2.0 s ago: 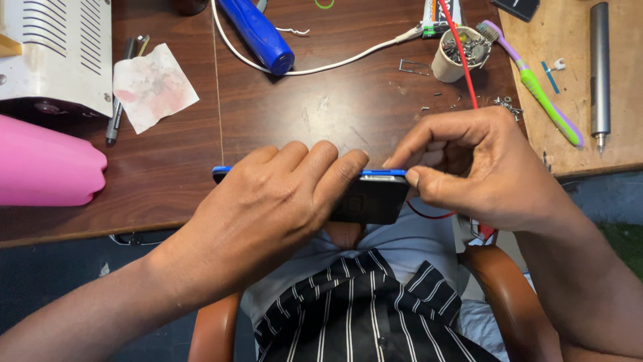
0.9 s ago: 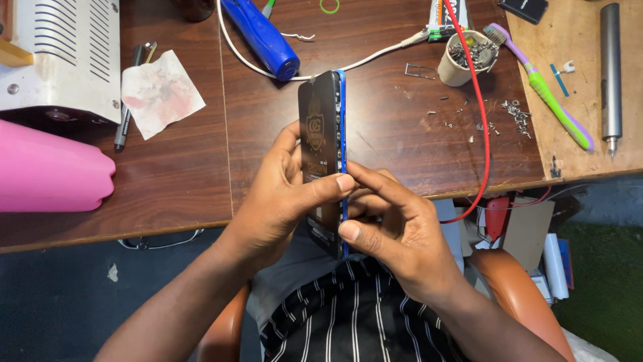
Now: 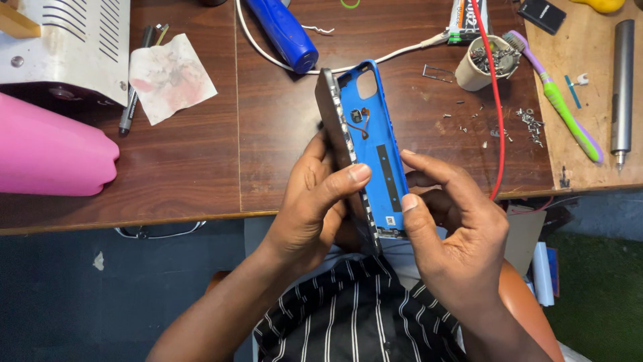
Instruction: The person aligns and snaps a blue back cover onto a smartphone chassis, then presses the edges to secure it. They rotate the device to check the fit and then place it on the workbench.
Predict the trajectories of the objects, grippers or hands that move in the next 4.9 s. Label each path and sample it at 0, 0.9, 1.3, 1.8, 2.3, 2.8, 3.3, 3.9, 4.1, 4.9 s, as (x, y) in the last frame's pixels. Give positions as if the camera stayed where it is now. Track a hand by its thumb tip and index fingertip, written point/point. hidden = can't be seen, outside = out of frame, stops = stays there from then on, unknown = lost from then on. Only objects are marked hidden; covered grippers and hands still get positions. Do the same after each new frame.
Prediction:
black smartphone chassis with gold screen logo: (348, 161) (358, 152) (347, 154) (351, 162) (351, 147) (346, 130) (351, 133) (353, 140) (353, 129) (347, 111)
blue phone back cover: (374, 149) (374, 177) (360, 176) (371, 178) (361, 149) (360, 159) (360, 167) (367, 162) (365, 157) (362, 147)
left hand: (359, 171)/(359, 122) (370, 192)/(350, 107) (358, 182)/(360, 129) (361, 179)/(365, 117) (348, 187)/(373, 73) (347, 169)/(365, 59) (355, 176)/(365, 85) (357, 174)/(362, 78) (352, 171)/(359, 66) (353, 143)/(357, 83)
right hand: (408, 200)/(411, 156) (437, 152)/(438, 135) (431, 124)/(434, 92) (373, 167)/(416, 87) (374, 175)/(420, 93) (404, 149)/(418, 80) (409, 125)/(408, 101) (400, 134)/(403, 97) (402, 130)/(402, 98) (414, 141)/(423, 129)

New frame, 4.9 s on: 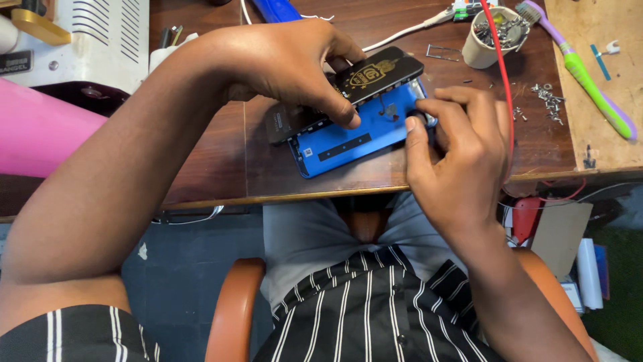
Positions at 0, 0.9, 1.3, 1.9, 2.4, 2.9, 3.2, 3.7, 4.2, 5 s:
black smartphone chassis with gold screen logo: (345, 96) (344, 100) (347, 101) (350, 105) (348, 112) (345, 114) (347, 110) stops
blue phone back cover: (360, 131) (352, 142) (352, 147) (353, 149) (359, 152) (357, 158) (356, 153) stops
left hand: (348, 126)/(357, 67) (343, 133)/(357, 77) (347, 138)/(359, 81) (350, 140)/(358, 78) (351, 144)/(346, 76) (350, 143)/(345, 75) (347, 139)/(351, 69) stops
right hand: (413, 123)/(421, 110) (338, 176)/(373, 135) (334, 180)/(370, 145) (344, 184)/(374, 140) (385, 155)/(391, 151) (378, 152)/(389, 147) (407, 147)/(415, 134) (425, 142)/(406, 129) (413, 165)/(394, 139) (405, 166)/(399, 149)

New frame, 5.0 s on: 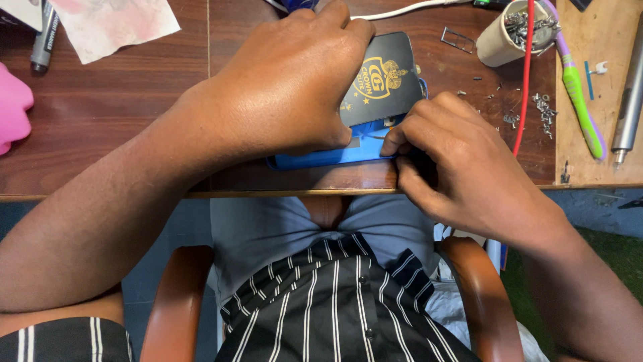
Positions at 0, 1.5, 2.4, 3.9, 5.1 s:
left hand: (336, 124)/(353, 43) (338, 127)/(360, 37) (341, 129)/(362, 35) stops
right hand: (403, 168)/(400, 149) (412, 167)/(398, 136) (402, 174)/(407, 155) (413, 179)/(396, 158) (394, 168)/(401, 163)

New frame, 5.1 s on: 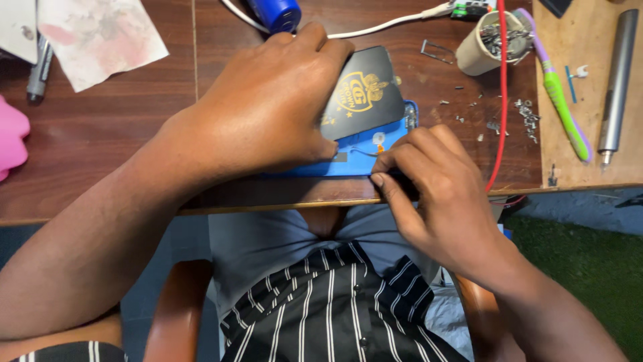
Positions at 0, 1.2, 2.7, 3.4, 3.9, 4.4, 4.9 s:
black smartphone chassis with gold screen logo: (327, 105) (330, 103) (331, 104) (334, 104) (333, 104) (332, 109) (341, 129)
blue phone back cover: (340, 146) (344, 146) (341, 149) (342, 148) (342, 149) (342, 150) (344, 159)
left hand: (324, 142)/(342, 48) (329, 142)/(341, 56) (337, 136)/(332, 61) (346, 142)/(333, 64) (336, 137)/(331, 67) (332, 145)/(350, 56) (333, 164)/(357, 76)
right hand: (380, 178)/(386, 174) (431, 158)/(433, 145) (380, 189)/(361, 157) (370, 180)/(353, 154) (373, 191)/(363, 151) (412, 186)/(423, 157) (409, 183)/(414, 170)

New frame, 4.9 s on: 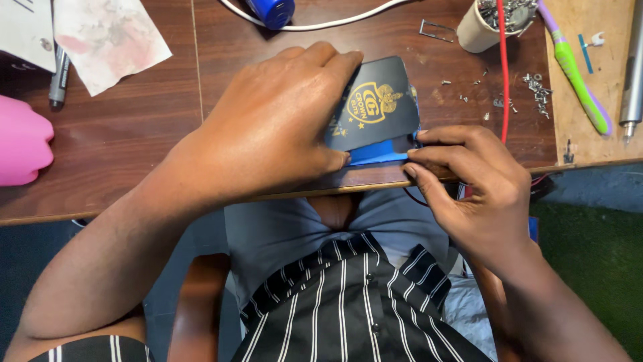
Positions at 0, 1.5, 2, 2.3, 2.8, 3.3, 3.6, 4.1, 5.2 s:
black smartphone chassis with gold screen logo: (340, 114) (345, 136) (346, 134) (343, 137) (346, 143) (384, 188) (385, 202) (383, 238) (418, 247)
blue phone back cover: (347, 145) (349, 162) (350, 161) (349, 166) (341, 125) (383, 167) (384, 188) (389, 228) (419, 214)
left hand: (334, 149)/(352, 59) (344, 182)/(365, 78) (348, 183)/(347, 105) (320, 172)/(314, 117) (335, 146)/(319, 114) (356, 193)/(355, 183) (380, 224)/(377, 165) (378, 254)/(384, 203) (396, 269)/(392, 201)
right hand: (413, 166)/(417, 152) (407, 161)/(416, 150) (406, 162)/(407, 149) (405, 160)/(407, 151) (407, 166)/(411, 155) (441, 160)/(437, 137) (447, 189)/(446, 173) (469, 239)/(463, 204) (456, 236)/(465, 202)

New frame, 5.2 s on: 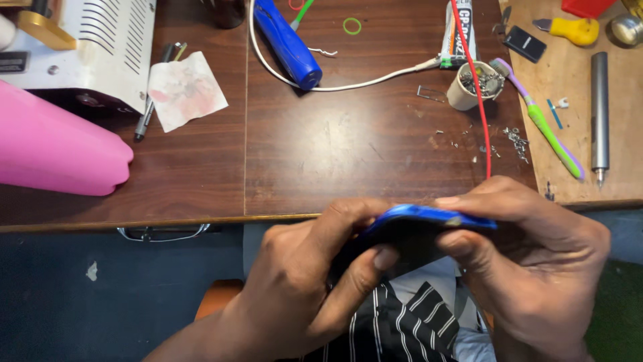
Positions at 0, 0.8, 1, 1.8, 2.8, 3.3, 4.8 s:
black smartphone chassis with gold screen logo: (414, 244) (367, 259) (375, 259) (380, 258) (389, 255) (386, 253) (391, 232)
blue phone back cover: (414, 218) (367, 248) (374, 251) (379, 245) (390, 243) (387, 239) (397, 208)
left hand: (397, 259)/(393, 204) (356, 274)/(349, 234) (364, 271)/(360, 246) (377, 277)/(365, 240) (382, 275)/(370, 240) (379, 271)/(372, 237) (377, 258)/(376, 215)
right hand: (444, 239)/(451, 213) (399, 267)/(396, 233) (395, 269)/(397, 229) (389, 287)/(378, 271) (380, 290)/(376, 274) (378, 280)/(375, 266) (423, 227)/(431, 182)

